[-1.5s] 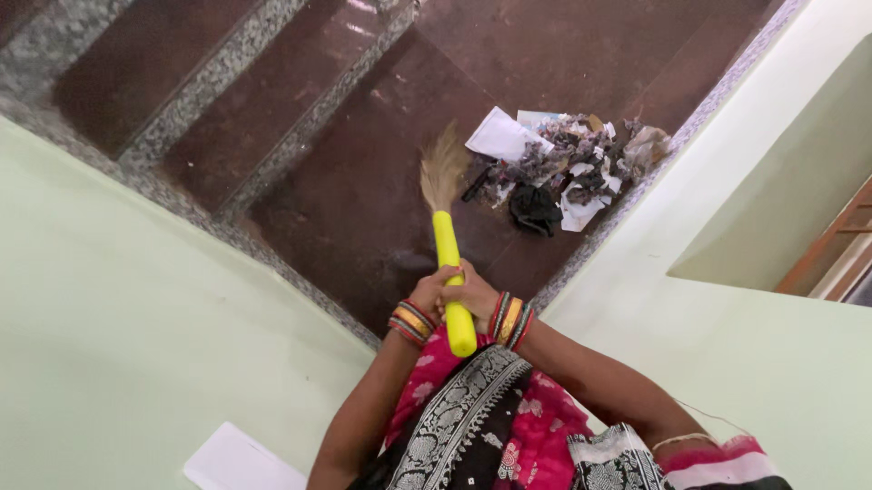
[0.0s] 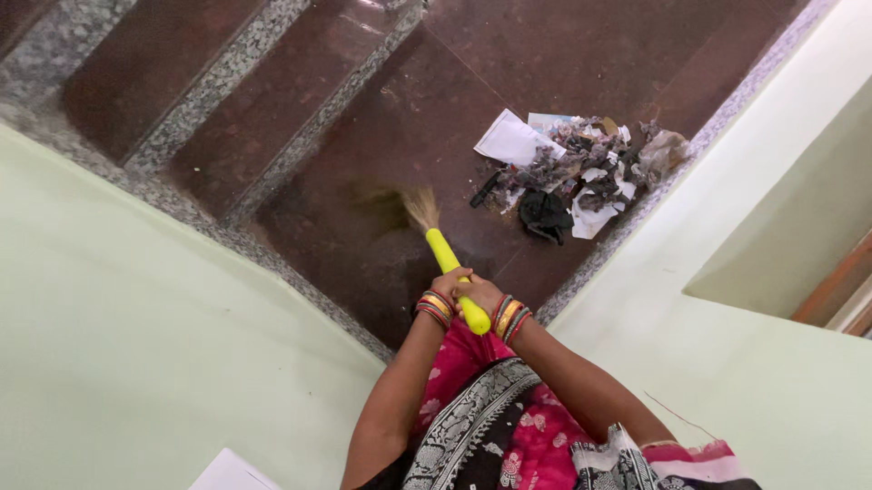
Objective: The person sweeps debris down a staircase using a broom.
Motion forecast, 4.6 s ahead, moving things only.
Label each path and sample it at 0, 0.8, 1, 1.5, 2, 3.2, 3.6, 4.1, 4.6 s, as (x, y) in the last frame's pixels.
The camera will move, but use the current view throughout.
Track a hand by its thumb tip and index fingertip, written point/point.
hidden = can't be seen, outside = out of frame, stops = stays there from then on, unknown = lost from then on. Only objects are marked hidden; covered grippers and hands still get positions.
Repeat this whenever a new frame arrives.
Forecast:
grass broom with yellow handle: (439, 245) (352, 223) (349, 201) (352, 193) (250, 168) (403, 149) (453, 201) (571, 224) (541, 258)
white paper sheet: (514, 140) (514, 140) (514, 140) (514, 140) (514, 140) (514, 140) (514, 140) (623, 123) (690, 113)
pile of dust and scraps: (580, 171) (580, 171) (580, 171) (580, 171) (580, 171) (580, 171) (580, 171) (634, 165) (625, 166)
left hand: (470, 266)/(468, 275) (384, 245)/(381, 246) (383, 240)/(378, 236) (381, 214)/(380, 218) (309, 219)/(278, 217) (404, 213)/(402, 198) (466, 244)/(456, 233) (558, 290)/(550, 271) (549, 299)/(540, 287)
right hand: (453, 292)/(454, 279) (366, 276)/(369, 262) (357, 265)/(365, 244) (354, 235)/(358, 229) (293, 249)/(296, 219) (376, 230)/(407, 207) (436, 256)/(444, 245) (539, 306)/(559, 285) (520, 314)/(528, 300)

